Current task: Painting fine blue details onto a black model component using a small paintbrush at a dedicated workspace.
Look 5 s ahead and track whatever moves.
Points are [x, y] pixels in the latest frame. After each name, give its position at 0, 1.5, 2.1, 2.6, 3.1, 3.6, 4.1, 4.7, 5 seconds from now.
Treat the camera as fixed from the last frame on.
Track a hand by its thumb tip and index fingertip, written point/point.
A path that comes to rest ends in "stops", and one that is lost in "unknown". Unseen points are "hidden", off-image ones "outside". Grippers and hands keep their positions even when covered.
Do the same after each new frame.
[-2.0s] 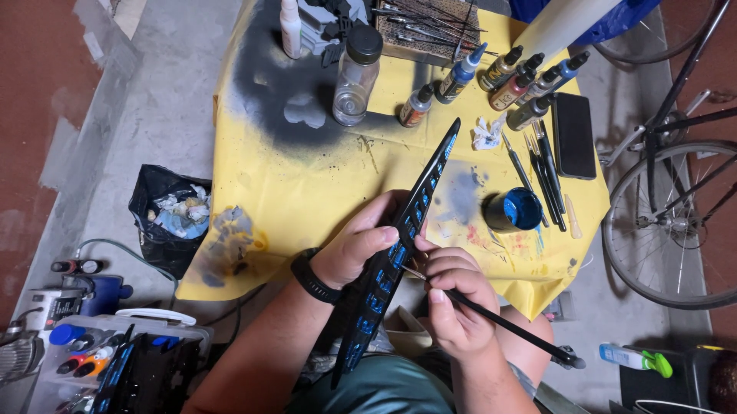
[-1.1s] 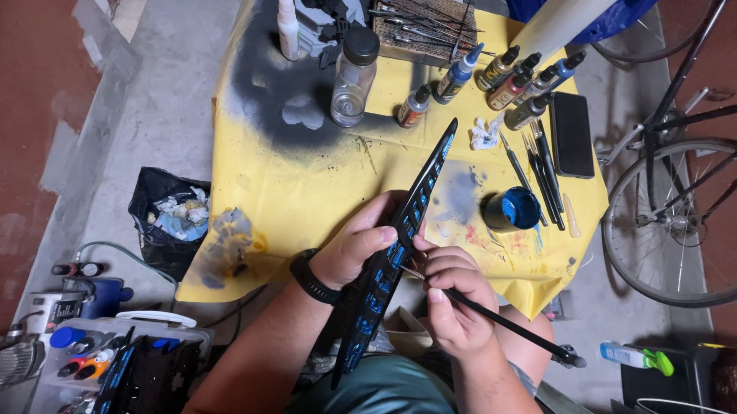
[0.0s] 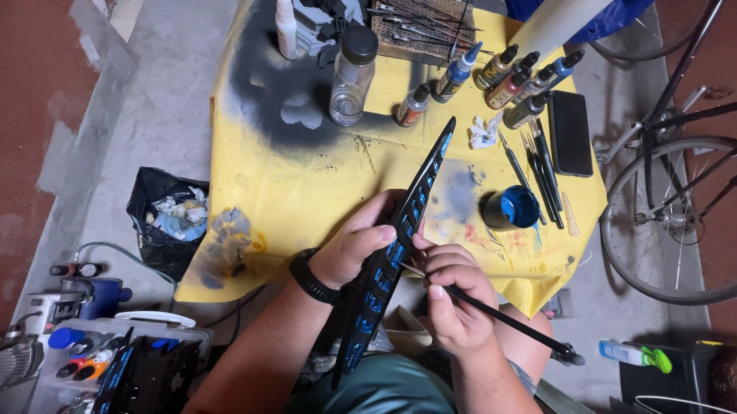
long black-handled paintbrush: [485, 307] [488, 304] [487, 303] [486, 303] [484, 304] [611, 271] [558, 215] [633, 246] [624, 274]
left hand: [395, 233]/[419, 214] [394, 231]/[418, 217] [394, 228]/[418, 217] [391, 227]/[417, 214] [392, 228]/[416, 215] [392, 222]/[415, 206] [387, 213]/[414, 206] [384, 214]/[414, 209] [392, 220]/[414, 202]
right hand: [437, 286]/[433, 281] [443, 285]/[437, 283] [441, 286]/[436, 282] [441, 286]/[434, 282] [438, 287]/[432, 283] [578, 246]/[583, 244] [537, 209]/[540, 206] [600, 228]/[604, 225] [582, 252]/[594, 250]

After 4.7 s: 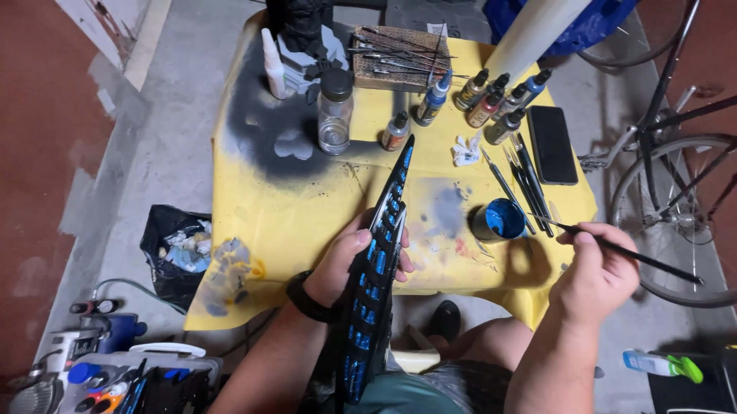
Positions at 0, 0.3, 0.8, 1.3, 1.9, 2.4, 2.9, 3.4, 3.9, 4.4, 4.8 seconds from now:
long black-handled paintbrush: [617, 250] [606, 277] [484, 289] [470, 298] [467, 303] [461, 307] stops
right hand: [584, 234]/[587, 231] [565, 259]/[576, 256] [454, 275]/[453, 268] [438, 280]/[439, 271] [428, 280]/[430, 269] [422, 279]/[424, 268] stops

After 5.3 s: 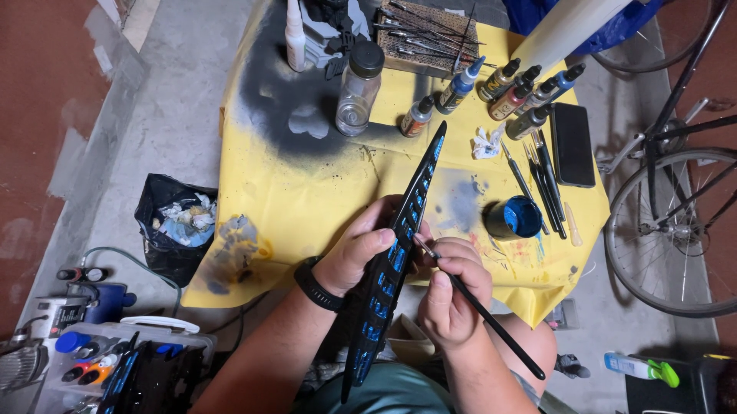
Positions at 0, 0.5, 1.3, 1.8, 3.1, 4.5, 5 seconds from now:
left hand: [394, 235]/[416, 218] [394, 236]/[416, 219] [394, 236]/[417, 220] [394, 236]/[417, 219] [380, 242]/[419, 212] stops

